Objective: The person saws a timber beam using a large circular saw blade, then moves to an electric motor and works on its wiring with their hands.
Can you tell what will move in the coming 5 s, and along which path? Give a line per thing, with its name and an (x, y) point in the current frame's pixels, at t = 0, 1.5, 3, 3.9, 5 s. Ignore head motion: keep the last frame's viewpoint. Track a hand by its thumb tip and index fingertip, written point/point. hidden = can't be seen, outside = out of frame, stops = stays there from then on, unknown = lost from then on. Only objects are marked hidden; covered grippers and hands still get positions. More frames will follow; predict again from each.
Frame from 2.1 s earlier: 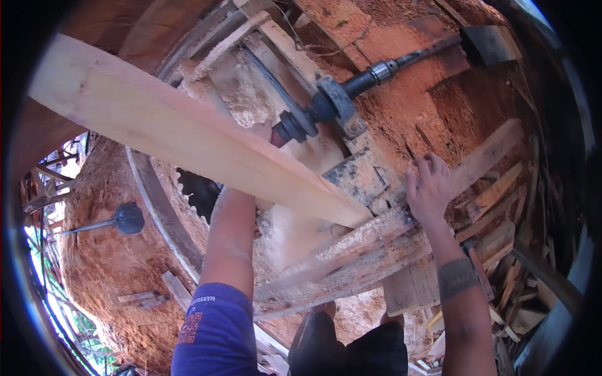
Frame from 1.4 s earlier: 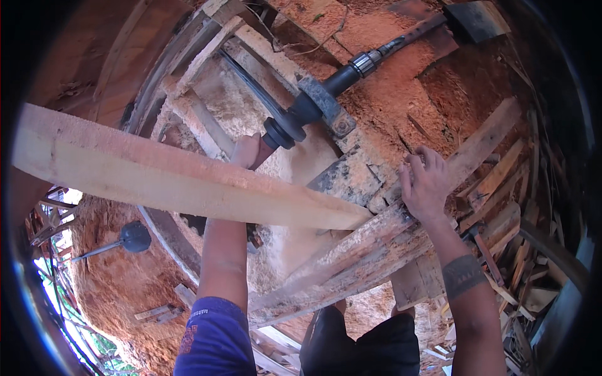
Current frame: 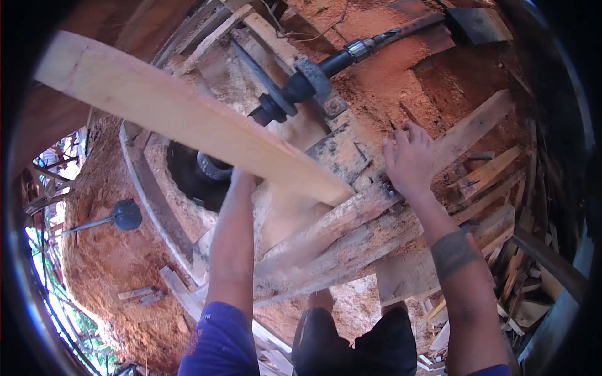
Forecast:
left hand: (263, 148)/(258, 149) (293, 163)/(284, 156) (303, 157)/(304, 163) stops
right hand: (387, 143)/(396, 135) (425, 303)/(422, 303) (296, 17)/(299, 19) (289, 21)/(293, 23) (290, 23)/(293, 26)

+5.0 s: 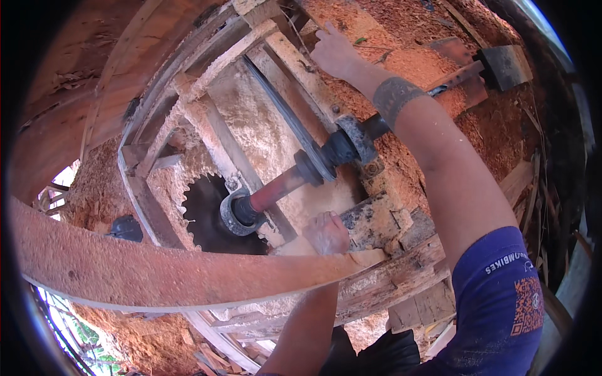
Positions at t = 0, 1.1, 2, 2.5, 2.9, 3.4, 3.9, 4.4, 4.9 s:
left hand: (333, 214)/(332, 217) (320, 219)/(315, 210) (336, 261)/(331, 257) (349, 279)/(342, 275) (410, 95)/(398, 93) (336, 15)/(331, 3) (322, 46)/(313, 43) (311, 46)/(303, 43) (266, 41)/(259, 35)
right hand: (323, 56)/(326, 59) (429, 309)/(428, 308) (411, 317)/(409, 319) (437, 291)/(439, 291) (429, 225)/(437, 219) (429, 230)/(438, 221) (430, 229)/(437, 222) (430, 230)/(438, 221) (395, 330)/(398, 324)

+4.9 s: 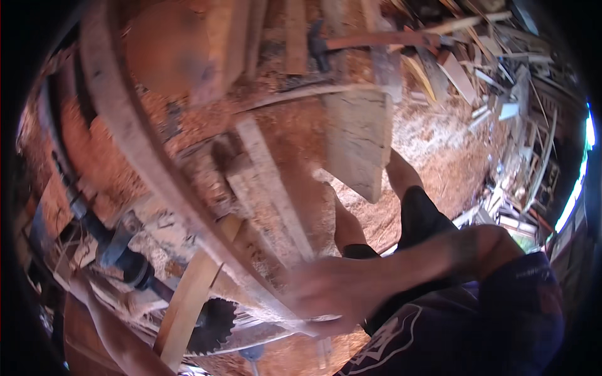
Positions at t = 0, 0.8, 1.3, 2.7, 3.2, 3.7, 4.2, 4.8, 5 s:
left hand: (80, 260)/(77, 260) (71, 256)/(69, 258) (74, 258)/(72, 259) (72, 252)/(71, 257) (49, 266)/(50, 275) unknown
right hand: (294, 298)/(297, 282) (363, 114)/(365, 108) (397, 112)/(397, 108) (427, 131)/(427, 131) (424, 131)/(425, 129) (363, 108)/(369, 110) (410, 130)/(413, 129) (423, 218)/(426, 208) (387, 307)/(389, 301)

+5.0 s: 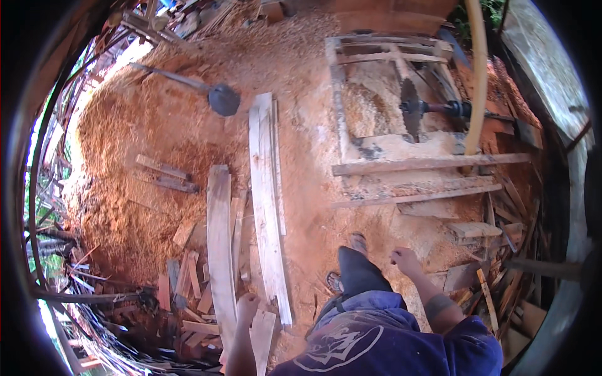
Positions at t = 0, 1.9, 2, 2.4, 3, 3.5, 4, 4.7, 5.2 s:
right hand: (391, 254)/(392, 257) outside outside (356, 2)/(353, 4) (370, 35)/(366, 38) (397, 43)/(397, 46) (398, 43)/(396, 44) (398, 43)/(395, 44) (391, 41)/(388, 42)

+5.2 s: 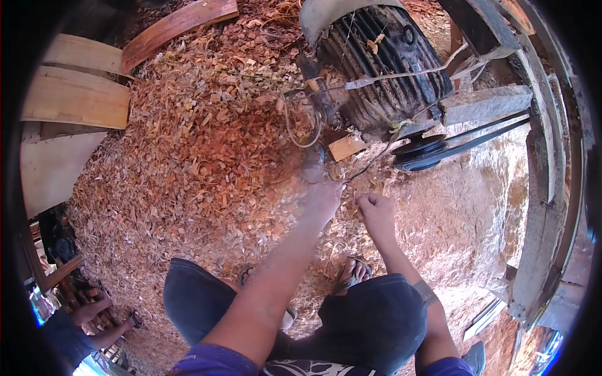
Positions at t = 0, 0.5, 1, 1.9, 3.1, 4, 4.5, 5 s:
left hand: (340, 187)/(340, 185) (331, 192)/(332, 182) (293, 150)/(295, 147) (303, 141)/(306, 141) (310, 135)/(308, 131) stops
right hand: (360, 195)/(359, 208) (357, 204)/(356, 211) (313, 163)/(318, 150) (308, 162)/(311, 164) (319, 160)/(324, 152) (309, 158)/(313, 156) stops

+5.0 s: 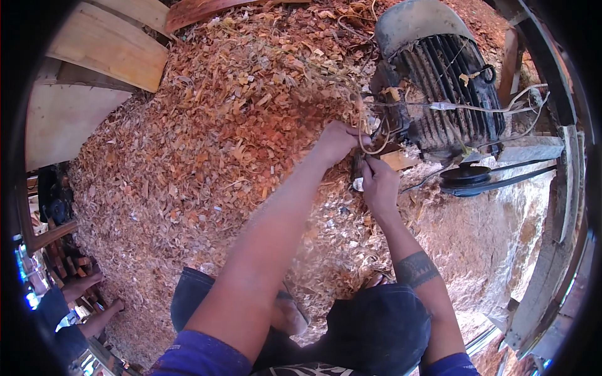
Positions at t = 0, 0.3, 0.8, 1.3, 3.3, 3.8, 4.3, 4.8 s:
left hand: (366, 143)/(364, 138) (366, 143)/(364, 138) (327, 114)/(334, 111) (332, 122)/(335, 117) (362, 146)/(358, 144) (364, 146)/(360, 143) (365, 146)/(361, 143) (364, 150)/(361, 149)

